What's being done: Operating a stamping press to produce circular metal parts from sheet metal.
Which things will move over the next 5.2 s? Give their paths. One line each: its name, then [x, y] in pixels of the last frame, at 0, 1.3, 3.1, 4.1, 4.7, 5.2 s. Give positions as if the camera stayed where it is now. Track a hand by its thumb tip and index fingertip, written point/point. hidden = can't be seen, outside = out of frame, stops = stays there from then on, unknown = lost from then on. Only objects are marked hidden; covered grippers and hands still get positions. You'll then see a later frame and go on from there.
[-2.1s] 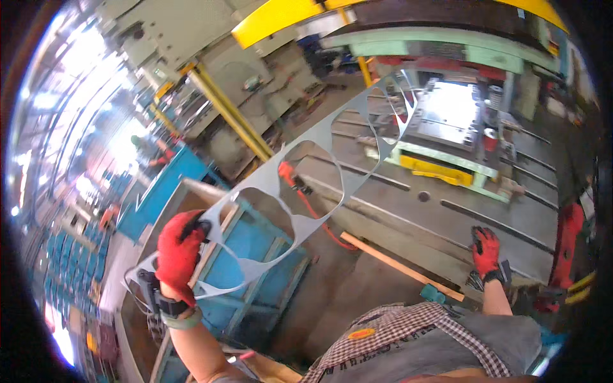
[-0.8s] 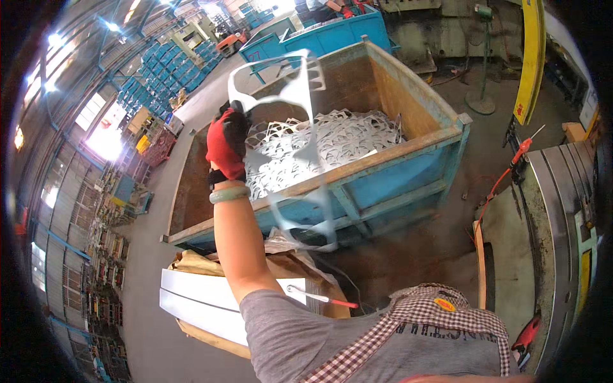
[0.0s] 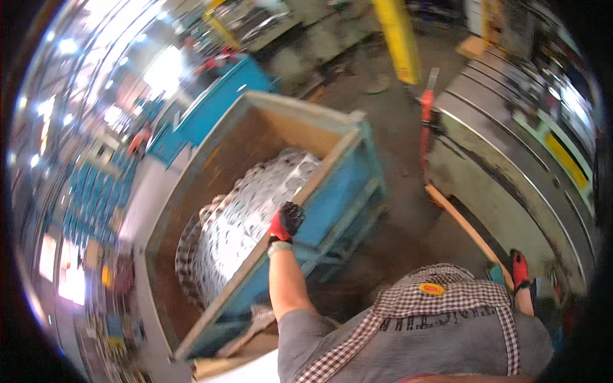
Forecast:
yellow metal tray: [567, 160] [550, 150] [555, 186] stops
thick stack of round metal blanks: hidden hidden [560, 168] [555, 177] [581, 252] hidden
left hand: [280, 206]/[288, 205] [543, 168]/[542, 153] [554, 143]/[554, 157] [544, 150]/[519, 161] [582, 229]/[577, 227] unknown
right hand: [515, 252]/[515, 250] [484, 378]/[478, 377] [572, 179]/[565, 187] [571, 183]/[567, 189] [583, 266]/[580, 270] outside

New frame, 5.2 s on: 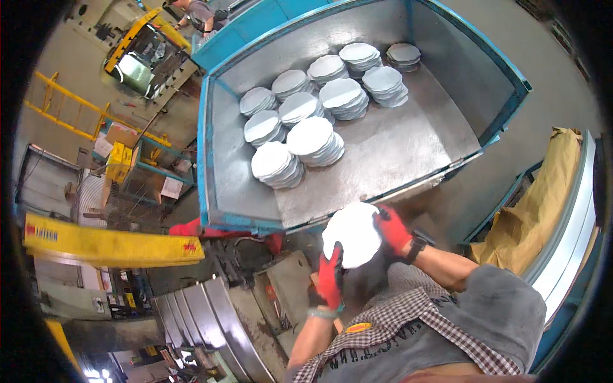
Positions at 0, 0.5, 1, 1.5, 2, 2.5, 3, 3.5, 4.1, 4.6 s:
thick stack of round metal blanks: [352, 235] [378, 143] [367, 133] [367, 131] [362, 134] stops
left hand: [338, 256]/[336, 248] [367, 146]/[368, 149] [365, 152]/[352, 138] [365, 149]/[370, 147] [341, 215]/[352, 212] outside outside outside outside outside
right hand: [372, 215]/[372, 211] [398, 142]/[395, 139] [381, 140]/[388, 131] [384, 135]/[389, 125] [400, 142]/[399, 139] [341, 216]/[340, 212] [257, 375]/[261, 378] [250, 382]/[264, 382] [252, 377]/outside [274, 373]/[279, 368]

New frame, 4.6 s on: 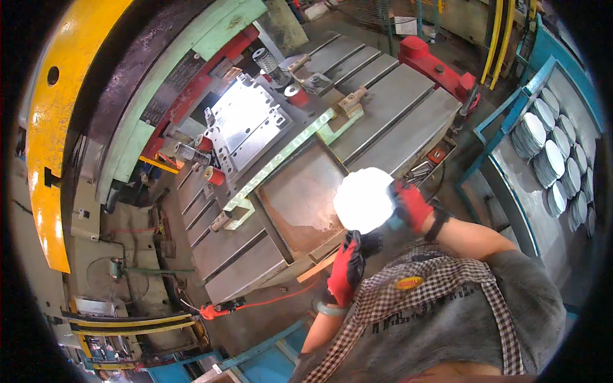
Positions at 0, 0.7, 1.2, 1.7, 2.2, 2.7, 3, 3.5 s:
yellow metal tray: [302, 201] [310, 188] [315, 157] stops
thin stack of round metal blanks: [365, 200] [516, 228] [543, 231] [551, 208] [553, 195] [560, 197] stops
left hand: [363, 243]/[355, 232] [317, 220]/[313, 213] [276, 173]/[270, 174] [359, 238]/[362, 225] [421, 203]/[419, 203] [515, 204]/[519, 194] [520, 206]/[518, 189] [441, 221]/[445, 217]
right hand: [389, 192]/[390, 194] [529, 245]/[522, 243] [549, 249]/[546, 244] [558, 218]/[554, 215] [561, 202]/[560, 211] [529, 193]/[515, 188] [514, 185]/[503, 181] [539, 204]/[535, 185]

